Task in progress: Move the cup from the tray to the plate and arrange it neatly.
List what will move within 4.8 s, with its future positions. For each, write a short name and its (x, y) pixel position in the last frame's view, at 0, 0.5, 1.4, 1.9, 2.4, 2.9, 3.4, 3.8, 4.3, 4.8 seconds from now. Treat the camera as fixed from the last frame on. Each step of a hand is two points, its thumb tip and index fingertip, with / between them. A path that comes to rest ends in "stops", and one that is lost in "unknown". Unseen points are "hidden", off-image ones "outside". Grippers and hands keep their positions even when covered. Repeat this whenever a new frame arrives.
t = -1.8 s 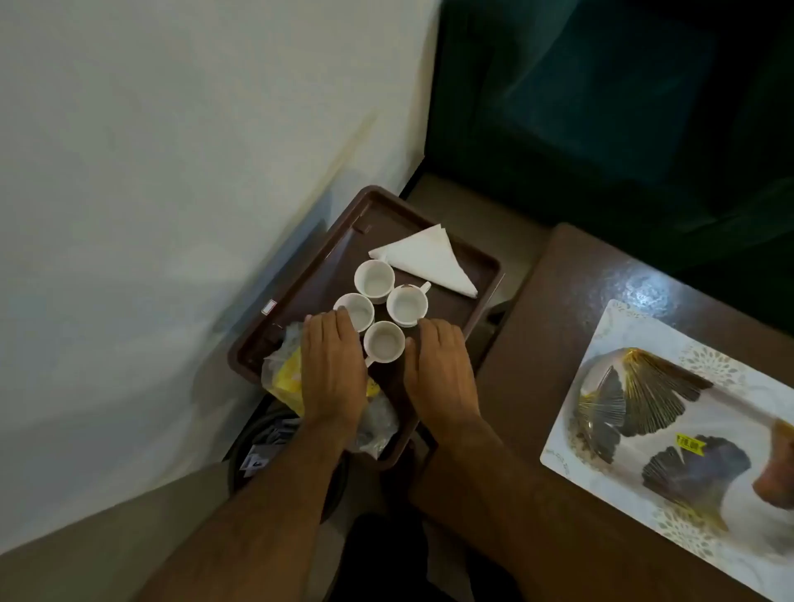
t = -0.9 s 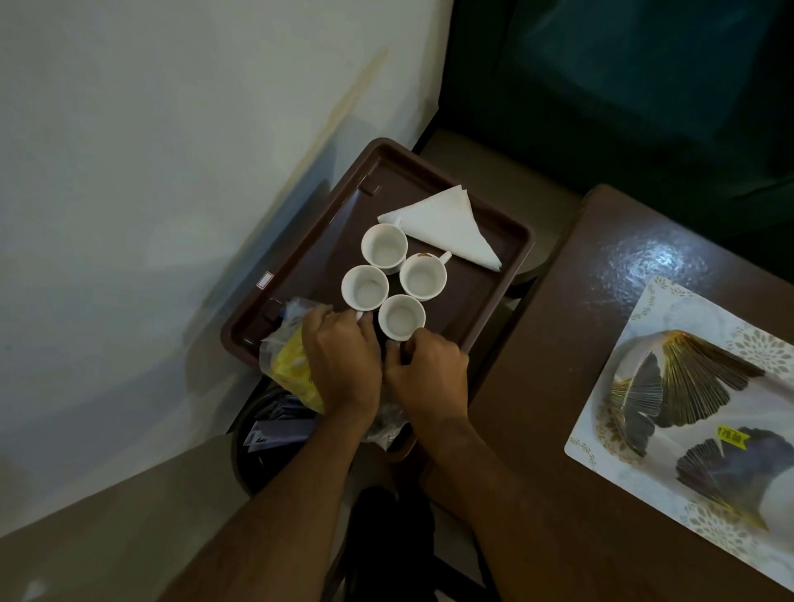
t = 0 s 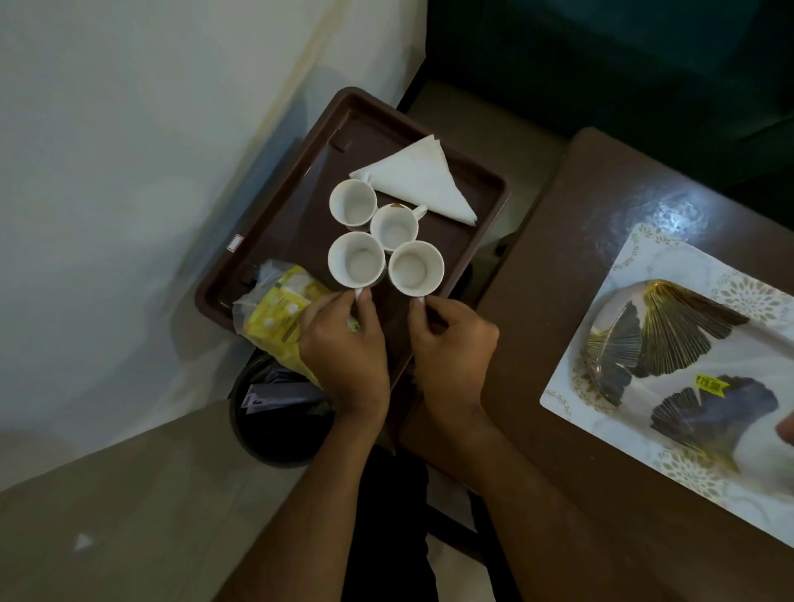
white cup: (356, 261) (526, 286) (698, 389) (701, 395) (706, 400) stops
white cup: (416, 269) (584, 309) (769, 416) (768, 427) (766, 429) (766, 432) stops
left hand: (356, 290)/(363, 301) (522, 318)/(526, 335) (695, 417)/(689, 426) (695, 424)/(690, 430) (698, 433)/(695, 437) (699, 435)/(693, 437) (705, 435)/(692, 431) (723, 437)/(693, 430) (670, 381)/(639, 323) (426, 251)/(394, 201)
right hand: (422, 301)/(414, 311) (578, 342)/(570, 345) (758, 441)/(742, 447) (763, 454)/(751, 454) (755, 454)/(744, 456) (757, 457)/(746, 460) (757, 457)/(747, 459) (764, 453)/(776, 455) (705, 383)/outside (457, 269)/(515, 214)

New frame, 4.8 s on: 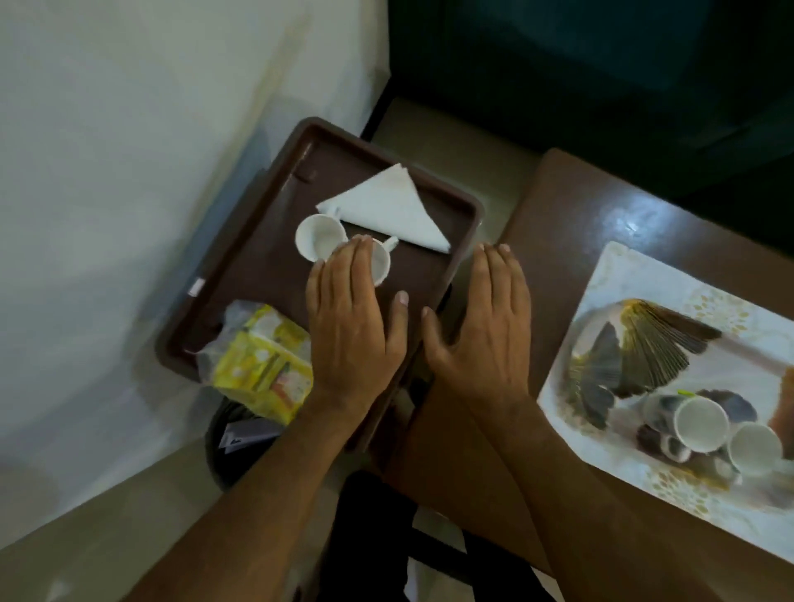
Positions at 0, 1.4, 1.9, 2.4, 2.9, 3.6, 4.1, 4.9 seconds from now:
white cup: (320, 237) (334, 229) (411, 224) (623, 280) (722, 344) (704, 370) (722, 369) (721, 362)
white cup: (377, 262) (377, 254) (474, 254) (689, 312) (785, 370) (759, 383) (782, 387) (774, 385)
left hand: (396, 288)/(359, 239) (320, 248)/(325, 265) (402, 253)/(404, 256) (612, 311)/(607, 297) (699, 343)/(695, 337) (689, 342)/(704, 331) (757, 391)/(720, 335) (732, 394)/(736, 327)
right hand: (429, 306)/(485, 246) (395, 279)/(396, 298) (486, 285)/(482, 297) (702, 347)/(689, 357) outside (792, 399)/(785, 386) (760, 395)/outside (754, 397)/(789, 362)

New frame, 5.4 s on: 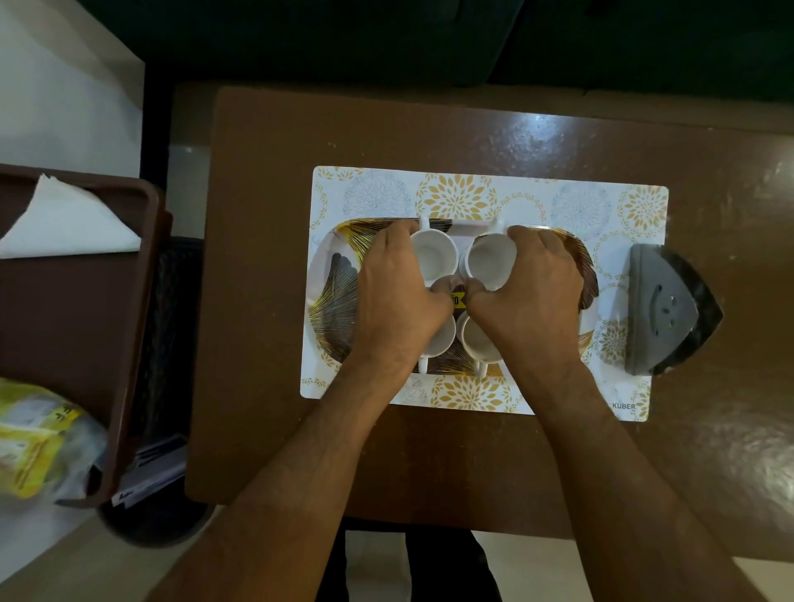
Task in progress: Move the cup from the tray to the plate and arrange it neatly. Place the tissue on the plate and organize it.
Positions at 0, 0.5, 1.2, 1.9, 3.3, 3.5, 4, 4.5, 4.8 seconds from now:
folded white tissue: (65, 225) (65, 225) (65, 225) (65, 225) (38, 230) (66, 235) (167, 250) (349, 276) (507, 292)
left hand: (454, 275)/(413, 221) (450, 281)/(417, 222) (436, 260)/(393, 202) (80, 247)/(38, 215) (17, 237)/outside (8, 227)/(15, 222) (121, 218)/(140, 226) (324, 235)/(292, 200) (487, 285)/(510, 233)
right hand: (470, 275)/(506, 237) (470, 276)/(506, 236) (455, 260)/(508, 201) (126, 256)/(143, 189) (20, 217)/(75, 200) (53, 229)/(89, 199) (169, 219)/(168, 170) (355, 260)/(356, 213) (530, 280)/(538, 238)

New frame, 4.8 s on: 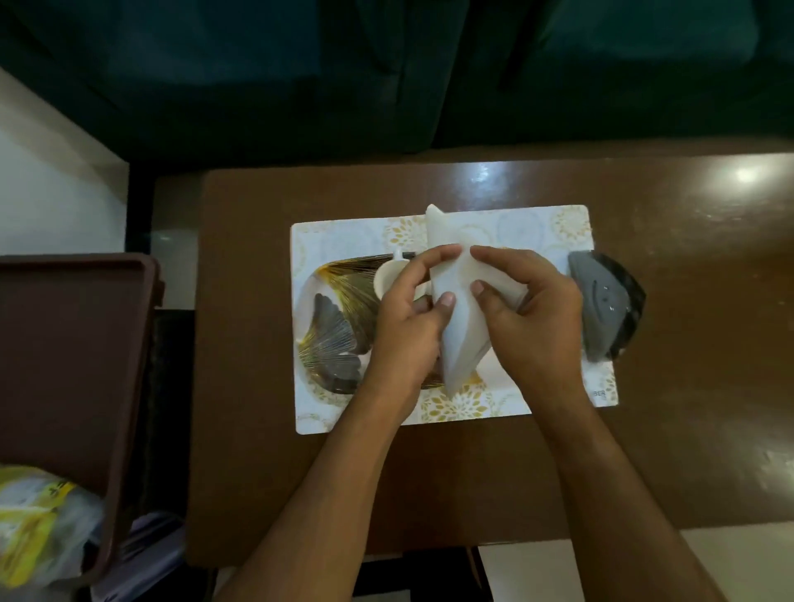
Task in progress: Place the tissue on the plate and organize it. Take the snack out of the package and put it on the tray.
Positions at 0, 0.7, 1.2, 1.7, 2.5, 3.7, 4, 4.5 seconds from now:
folded white tissue: (465, 298) (657, 276) (635, 280) (626, 277) (615, 254) hidden hidden hidden
clear plastic zip bag: (43, 526) (43, 526) (43, 526) (43, 526) (43, 526) (43, 526) (43, 526) (59, 515)
yellow snack packets: (27, 524) (27, 524) (27, 524) (27, 524) (27, 524) (27, 524) (27, 524) (5, 539)
left hand: (448, 295)/(457, 249) (620, 327)/(586, 257) (605, 313)/(593, 254) (607, 312)/(594, 257) (579, 275)/(557, 233) (14, 408)/outside outside outside
right hand: (480, 284)/(480, 249) (667, 302)/(681, 243) (645, 298)/(649, 245) (643, 289)/(643, 264) (614, 268)/(634, 240) (56, 410)/(52, 350) (9, 490)/(5, 440) outside

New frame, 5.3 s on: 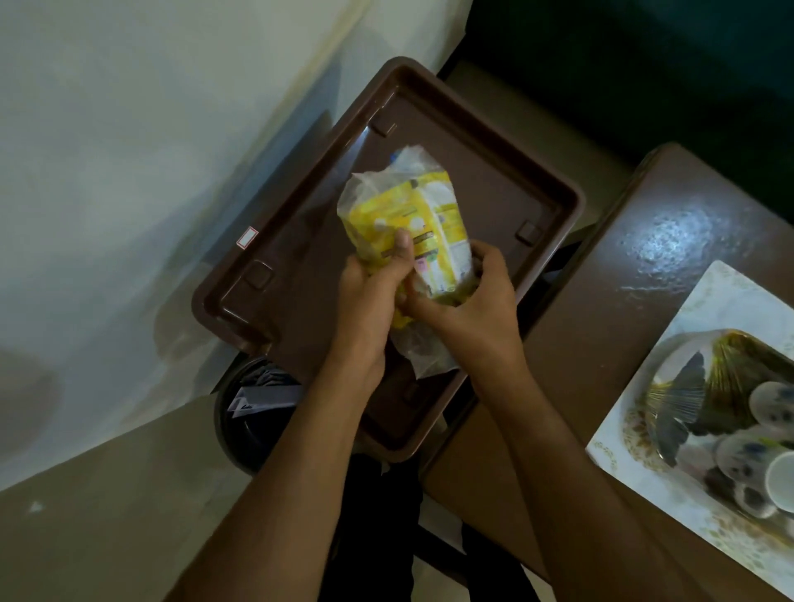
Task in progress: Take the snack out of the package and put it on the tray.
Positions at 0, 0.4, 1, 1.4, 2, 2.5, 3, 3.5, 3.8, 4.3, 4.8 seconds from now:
clear plastic zip bag: (409, 248) (410, 256) (421, 263) (446, 253) (461, 281) (452, 272) (426, 252) (480, 230) (475, 225) (414, 214) (454, 157)
yellow snack packets: (409, 236) (407, 243) (389, 255) (371, 249) (368, 241) (352, 219) (376, 175) (425, 220) (425, 257) (416, 259) (409, 246)
left hand: (406, 232)/(404, 241) (402, 233)/(403, 231) (380, 238)/(383, 234) (369, 229)/(369, 222) (375, 225)/(365, 215) (362, 195)/(341, 194) (407, 199)/(349, 159) (395, 163)/(383, 203) (442, 170)/(370, 60) (323, 225)/(333, 234) (298, 92)/(300, 128)
right hand: (400, 292)/(455, 246) (458, 267)/(464, 247) (475, 276)/(489, 247) (504, 267)/(515, 255) (550, 257)/(538, 268) (570, 277)/(559, 276) (517, 238)/(550, 206) (462, 211)/(513, 112) (490, 191)/(495, 172) (478, 225)/(479, 206) (531, 152)/(554, 154)

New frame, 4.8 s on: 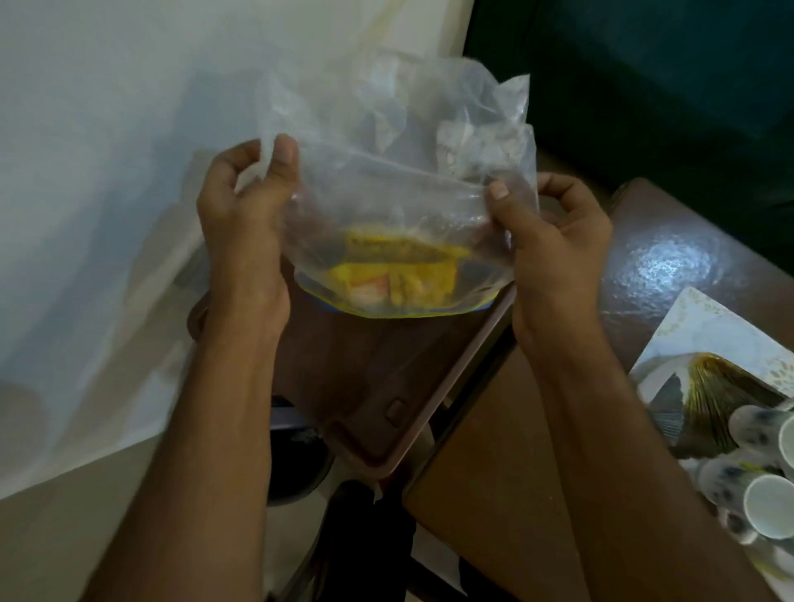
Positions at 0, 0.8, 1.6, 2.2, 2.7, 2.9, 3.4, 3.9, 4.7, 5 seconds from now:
clear plastic zip bag: (399, 192) (404, 228) (444, 273) (422, 275) (317, 314) (290, 315) (214, 409) (224, 451) (259, 456) (214, 459)
yellow snack packets: (397, 271) (399, 365) stops
left hand: (287, 136)/(290, 165) (355, 179)/(339, 172) (433, 253)/(451, 251) (403, 296)/(384, 283) (292, 330)/(271, 293) (303, 350)/(259, 288) (216, 432)/(196, 437) (233, 467)/(220, 465) (241, 470)/(235, 453) (209, 448)/(198, 431)
right hand: (493, 187)/(515, 189) (484, 265)/(491, 248) (454, 276)/(452, 231) (431, 300)/(437, 241) (335, 357)/(327, 317) (348, 334)/(324, 325) (261, 388)/(250, 386) (245, 455)/(240, 432) (298, 465)/(280, 450) (245, 467)/(221, 438)

